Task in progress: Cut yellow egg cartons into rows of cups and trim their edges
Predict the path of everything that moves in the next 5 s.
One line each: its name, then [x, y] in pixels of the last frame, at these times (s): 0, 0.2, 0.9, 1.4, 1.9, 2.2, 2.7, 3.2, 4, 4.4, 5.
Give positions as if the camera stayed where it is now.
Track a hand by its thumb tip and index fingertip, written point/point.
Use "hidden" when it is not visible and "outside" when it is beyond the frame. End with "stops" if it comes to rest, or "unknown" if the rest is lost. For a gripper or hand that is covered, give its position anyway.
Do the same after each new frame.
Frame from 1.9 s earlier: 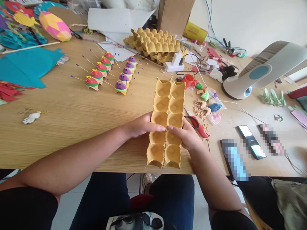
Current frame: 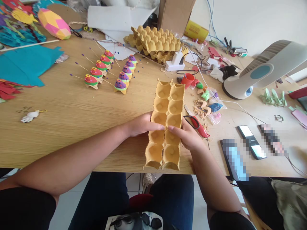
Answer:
yellow egg carton strip: [159, 122] [162, 127] [157, 134] [157, 134] [157, 134] [157, 135] [158, 141] [154, 149] [153, 149] [153, 148] [154, 155]
yellow egg carton strip: [174, 123] [178, 129] [174, 136] [173, 136] [172, 136] [172, 136] [174, 143] [170, 150] [169, 150] [169, 149] [172, 156]
left hand: [166, 128]/[172, 117] [166, 121]/[173, 121] [166, 125]/[171, 113] [168, 124]/[170, 114] [167, 124]/[170, 114] [166, 124]/[168, 115] [165, 118]/[171, 108] [165, 122]/[169, 110] [166, 122]/[166, 112] [165, 121]/[165, 113] [166, 116]/[171, 112]
right hand: [168, 125]/[165, 116] [177, 114]/[163, 116] [169, 124]/[166, 114] [167, 123]/[166, 114] [166, 123]/[167, 111] [165, 123]/[168, 110] [173, 119]/[169, 115] [169, 123]/[167, 117] [166, 122]/[169, 108] [165, 121]/[169, 108] [173, 116]/[168, 116]

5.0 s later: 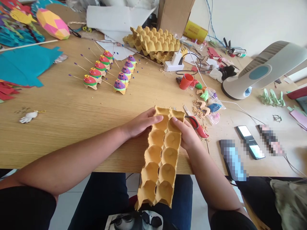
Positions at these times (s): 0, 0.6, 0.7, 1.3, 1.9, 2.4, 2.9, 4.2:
yellow egg carton strip: [153, 155] [152, 157] [152, 157] [155, 137] [163, 121] [160, 119] [155, 117] [157, 115]
yellow egg carton strip: [170, 157] [169, 158] [169, 158] [172, 141] [179, 123] [175, 123] [179, 120] [176, 119]
left hand: [165, 117]/[170, 112] [166, 117]/[163, 114] [165, 116]/[163, 113] [162, 112]/[170, 112] [160, 114]/[169, 113] [160, 112]/[161, 112] [157, 104]/[158, 110] [160, 111]/[154, 103]
right hand: [172, 116]/[167, 116] [169, 118]/[170, 109] [170, 117]/[170, 110] [185, 109]/[169, 109] [182, 112]/[177, 104] [182, 112]/[181, 106] [188, 109]/[182, 107] [180, 114]/[184, 99]

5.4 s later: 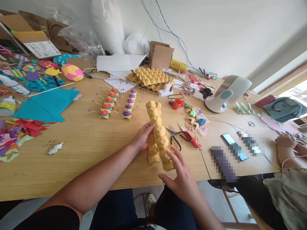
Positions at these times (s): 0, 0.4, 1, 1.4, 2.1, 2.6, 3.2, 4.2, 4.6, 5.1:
yellow egg carton strip: [153, 142] [155, 131] [156, 131] [157, 130] [156, 129] [153, 124] [154, 121] [152, 73] stops
yellow egg carton strip: [160, 135] [168, 123] [176, 111] [177, 108] [173, 110] [169, 123] [165, 125] stops
left hand: [156, 125]/[156, 125] [151, 119]/[157, 122] [156, 128]/[153, 116] [156, 129]/[152, 117] [155, 124]/[152, 116] [153, 123]/[154, 117] [152, 122]/[154, 114] [148, 117]/[153, 116] [147, 117]/[154, 116] [151, 120]/[157, 118]
right hand: [163, 172]/[167, 149] [180, 148]/[183, 136] [194, 131]/[191, 123] [183, 136]/[189, 125] [177, 140]/[178, 130] [170, 144]/[171, 132] [157, 151]/[150, 136] [146, 77]/[152, 70] [152, 79]/[154, 74] [181, 143]/[181, 134]

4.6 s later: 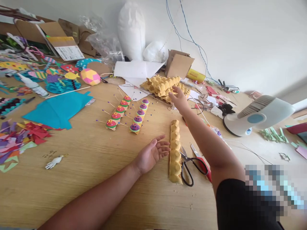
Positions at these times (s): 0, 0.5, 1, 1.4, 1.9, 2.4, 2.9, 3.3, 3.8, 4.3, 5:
yellow egg carton strip: [175, 151] [175, 151] [175, 151] [175, 151] [174, 149] [175, 142] [173, 134] [170, 132] [177, 130] [173, 123] [154, 107]
black-handled scissors: [188, 162] [187, 162] [196, 153] [188, 145] [180, 148] [189, 148] [188, 151] [182, 153] [185, 152] [186, 150] [179, 150]
left hand: [157, 139]/[164, 136] [161, 145]/[167, 140] [161, 146]/[167, 141] [169, 154]/[170, 146] [175, 163]/[172, 144] [173, 158]/[168, 135] [170, 149]/[172, 137] [169, 144]/[169, 135] [171, 146]/[174, 137] [174, 152]/[175, 141] [165, 140]/[162, 129]
right hand: [168, 92]/[171, 86] [193, 175]/[195, 162] [192, 159]/[192, 147] [183, 151]/[186, 144] [175, 154]/[179, 146] [186, 147]/[185, 144] [186, 152]/[181, 145] [177, 156]/[176, 147] [177, 156]/[179, 148] [179, 151]/[180, 143] [172, 155]/[175, 147]

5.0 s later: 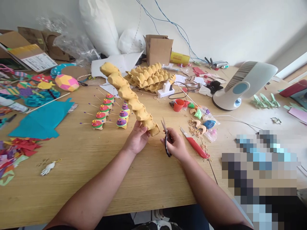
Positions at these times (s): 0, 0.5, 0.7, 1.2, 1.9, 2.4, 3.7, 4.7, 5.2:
yellow egg carton strip: [130, 97] [117, 103] [118, 102] [119, 102] [119, 102] [120, 101] [136, 100] [136, 103] [139, 104]

